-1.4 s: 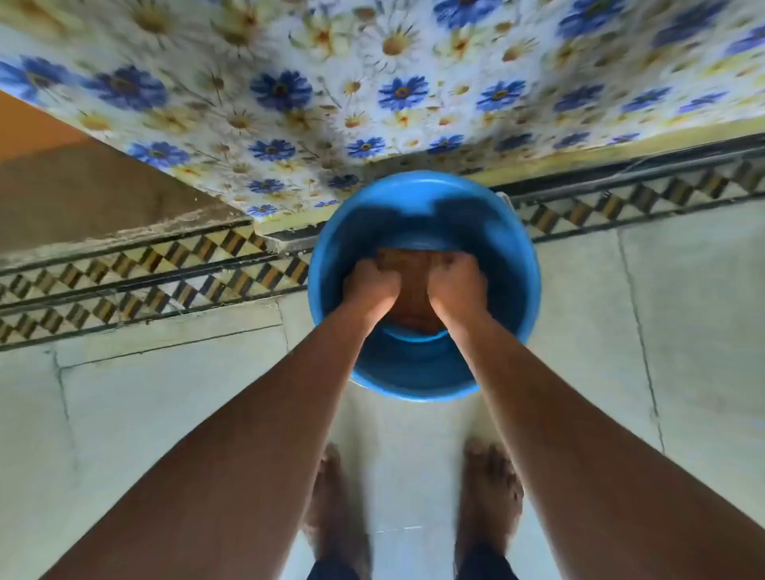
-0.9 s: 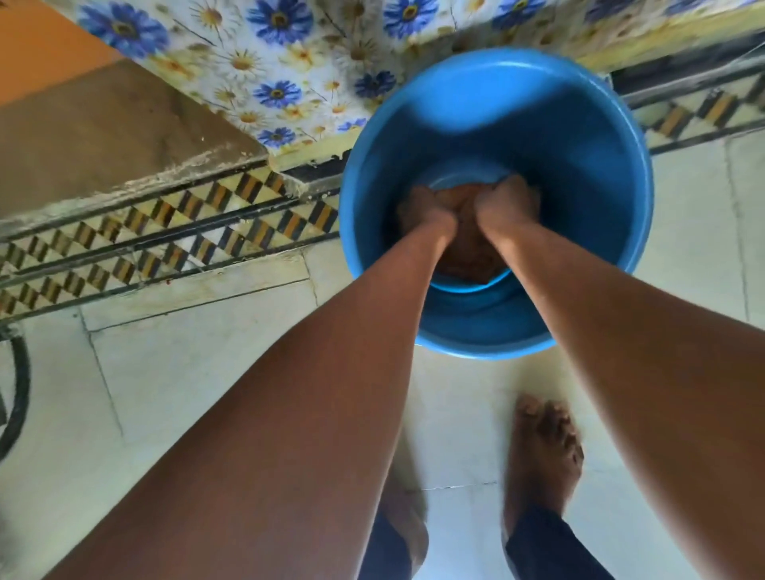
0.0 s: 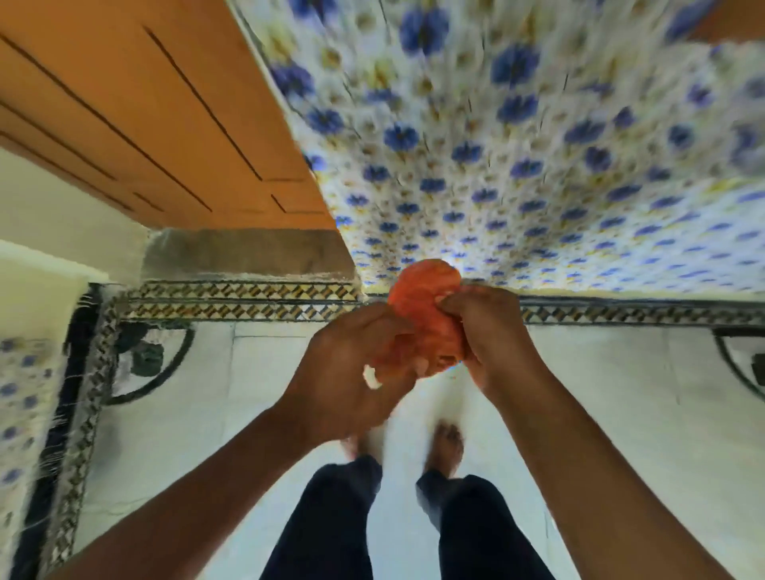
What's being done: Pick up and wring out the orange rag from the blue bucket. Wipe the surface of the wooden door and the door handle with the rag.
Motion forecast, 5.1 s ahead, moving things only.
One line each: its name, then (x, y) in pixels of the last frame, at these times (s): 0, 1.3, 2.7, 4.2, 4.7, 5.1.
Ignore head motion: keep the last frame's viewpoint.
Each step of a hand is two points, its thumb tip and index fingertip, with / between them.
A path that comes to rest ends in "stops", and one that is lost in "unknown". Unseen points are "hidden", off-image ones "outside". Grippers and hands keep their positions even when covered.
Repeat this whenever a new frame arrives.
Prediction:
orange rag: (423, 317) outside outside outside outside outside
left hand: (406, 340)/(411, 330) outside unknown
right hand: (434, 310)/(430, 302) outside outside outside outside outside

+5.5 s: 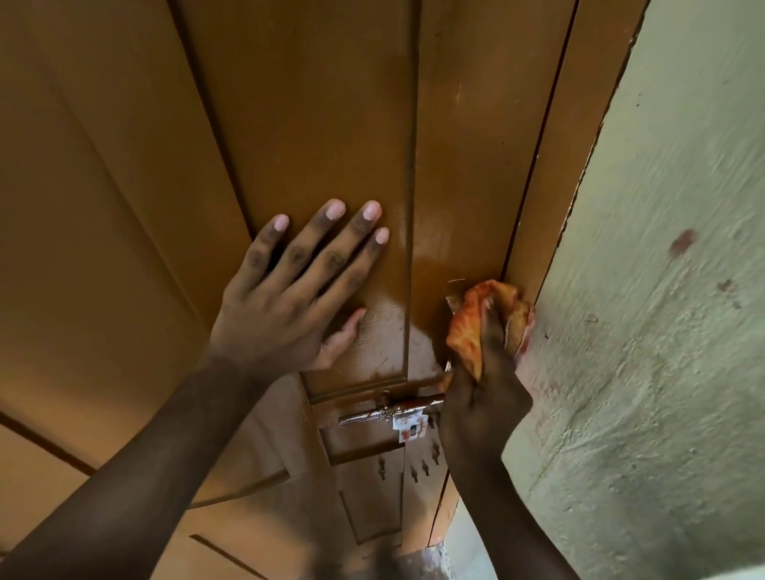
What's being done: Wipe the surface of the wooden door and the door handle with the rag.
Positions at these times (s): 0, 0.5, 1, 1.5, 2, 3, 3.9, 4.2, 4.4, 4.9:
orange rag: (489, 325) (483, 318) (482, 318) (483, 338) (481, 358) (479, 318) (474, 319) (475, 328) (475, 331) (457, 392)
right hand: (463, 347)/(490, 311) (447, 329)/(472, 296) (445, 339)/(458, 300) (451, 361)/(469, 322) (458, 366)/(493, 340) (449, 335)/(457, 295) (457, 341)/(455, 294) (456, 350)/(461, 303) (452, 357)/(455, 310) (458, 376)/(471, 362)

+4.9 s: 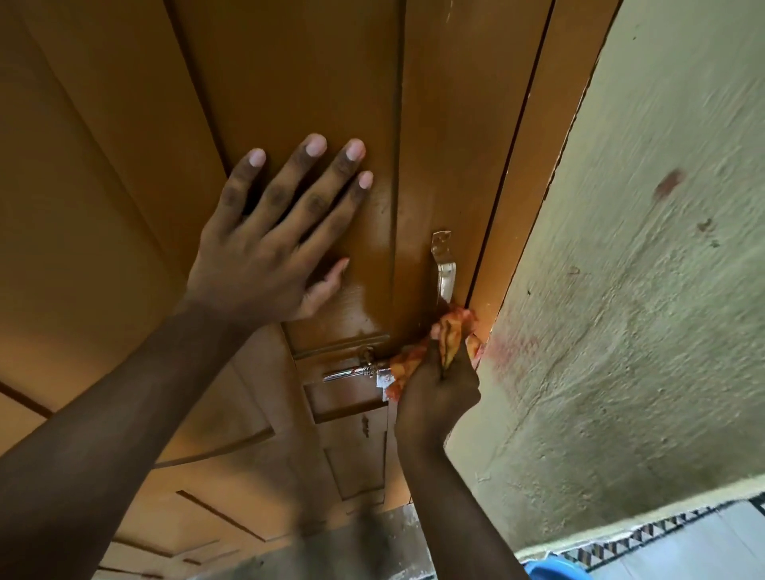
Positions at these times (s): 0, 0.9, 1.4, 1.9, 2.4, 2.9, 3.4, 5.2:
orange rag: (440, 347) (401, 353) (410, 356) (456, 314) (455, 325) (467, 319) (471, 333) hidden
right hand: (441, 331)/(455, 319) (442, 320)/(424, 334) (452, 322)/(445, 337) (442, 319)/(450, 306) (446, 323)/(454, 314) (441, 339)/(448, 302) (436, 357)/(432, 324) unknown

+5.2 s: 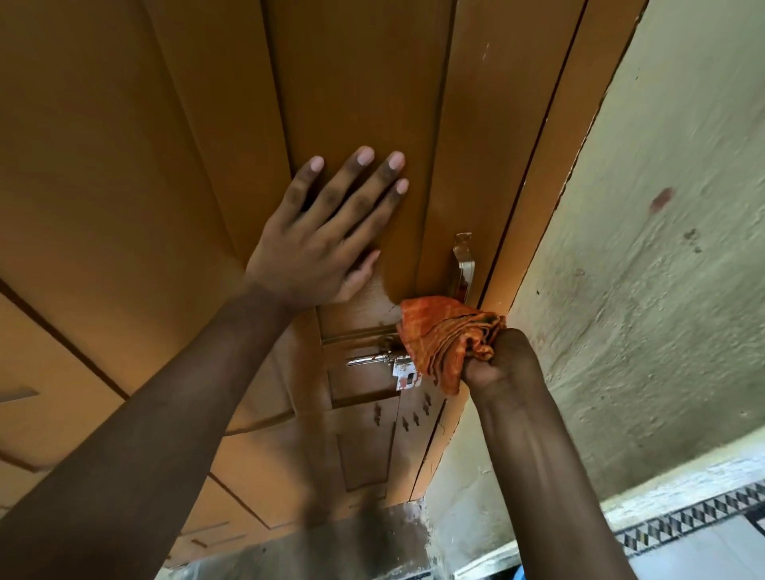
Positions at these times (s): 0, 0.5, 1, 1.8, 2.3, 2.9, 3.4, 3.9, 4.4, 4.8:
orange rag: hidden (474, 278) (471, 351) (382, 361) (377, 360) (375, 375) (371, 438) (337, 401) (362, 363) (366, 367)
left hand: (374, 238)/(391, 167) (376, 237)/(394, 167) (359, 282)/(383, 221) (333, 347)/(340, 294) (331, 346)/(339, 294) (317, 343)/(335, 302) stops

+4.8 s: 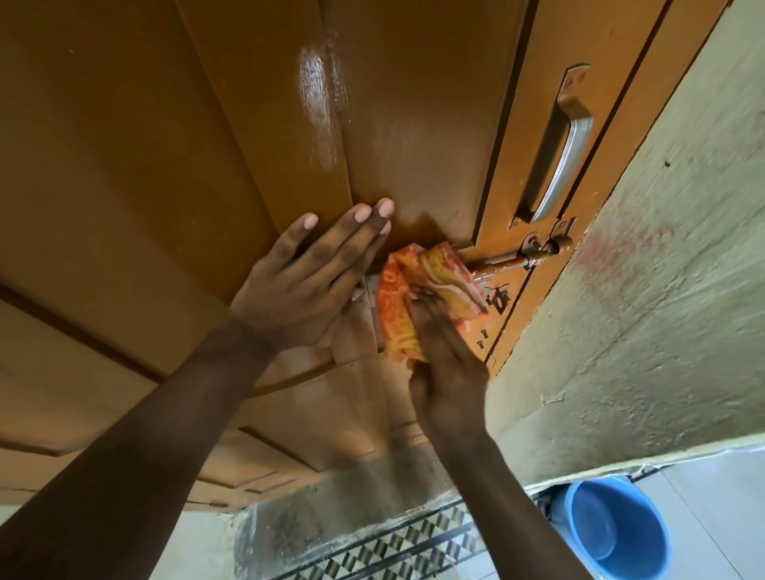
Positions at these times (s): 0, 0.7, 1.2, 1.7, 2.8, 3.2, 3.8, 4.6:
orange rag: (428, 297) (463, 292) (448, 295) (422, 289) (526, 268) (537, 268) (528, 267) (528, 266)
left hand: (361, 277)/(378, 213) (360, 277)/(376, 215) (358, 274)/(375, 212) (364, 278)/(377, 211) (427, 298)/(424, 285) (411, 305)/(418, 279) (415, 300)/(418, 279) (417, 303)/(425, 280)
right hand: (424, 348)/(416, 292) (462, 329)/(472, 270) (463, 330)/(467, 279) (408, 333)/(389, 298) (508, 314)/(497, 270) (523, 302)/(508, 271) (504, 301)/(499, 265) (508, 309)/(503, 261)

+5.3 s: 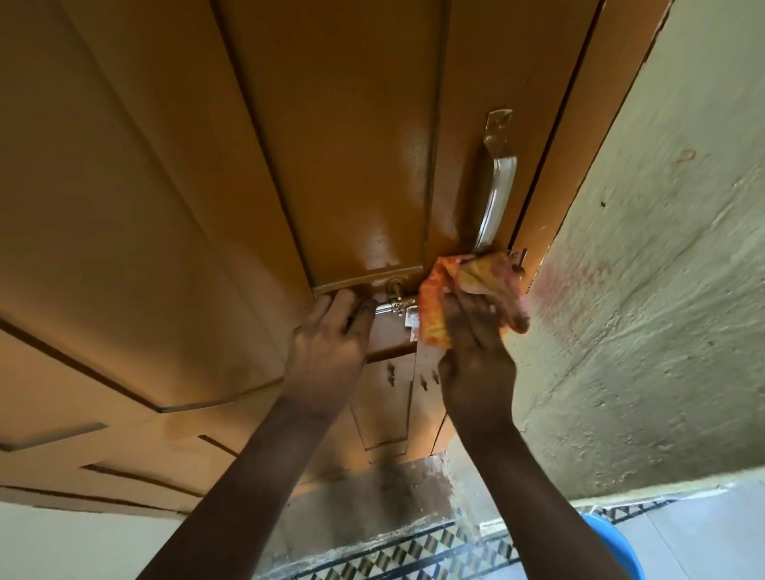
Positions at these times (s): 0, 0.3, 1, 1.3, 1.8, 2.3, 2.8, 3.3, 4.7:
orange rag: (471, 297) (455, 302) (452, 303) (446, 302) (436, 313) (471, 319) (489, 314) (457, 309) (417, 337)
left hand: (353, 320)/(363, 302) (353, 327)/(366, 307) (352, 336)/(369, 306) (352, 338)/(370, 309) (354, 339)/(369, 312) (353, 331)/(370, 306) (354, 334)/(372, 304) (361, 325)/(372, 309) (362, 322)/(372, 305)
right hand: (459, 336)/(454, 293) (434, 340)/(428, 295) (426, 342)/(418, 297) (420, 342)/(421, 293) (413, 353)/(425, 304) (472, 339)/(494, 301) (483, 326)/(507, 297) (431, 323)/(468, 284) (402, 353)/(426, 319)

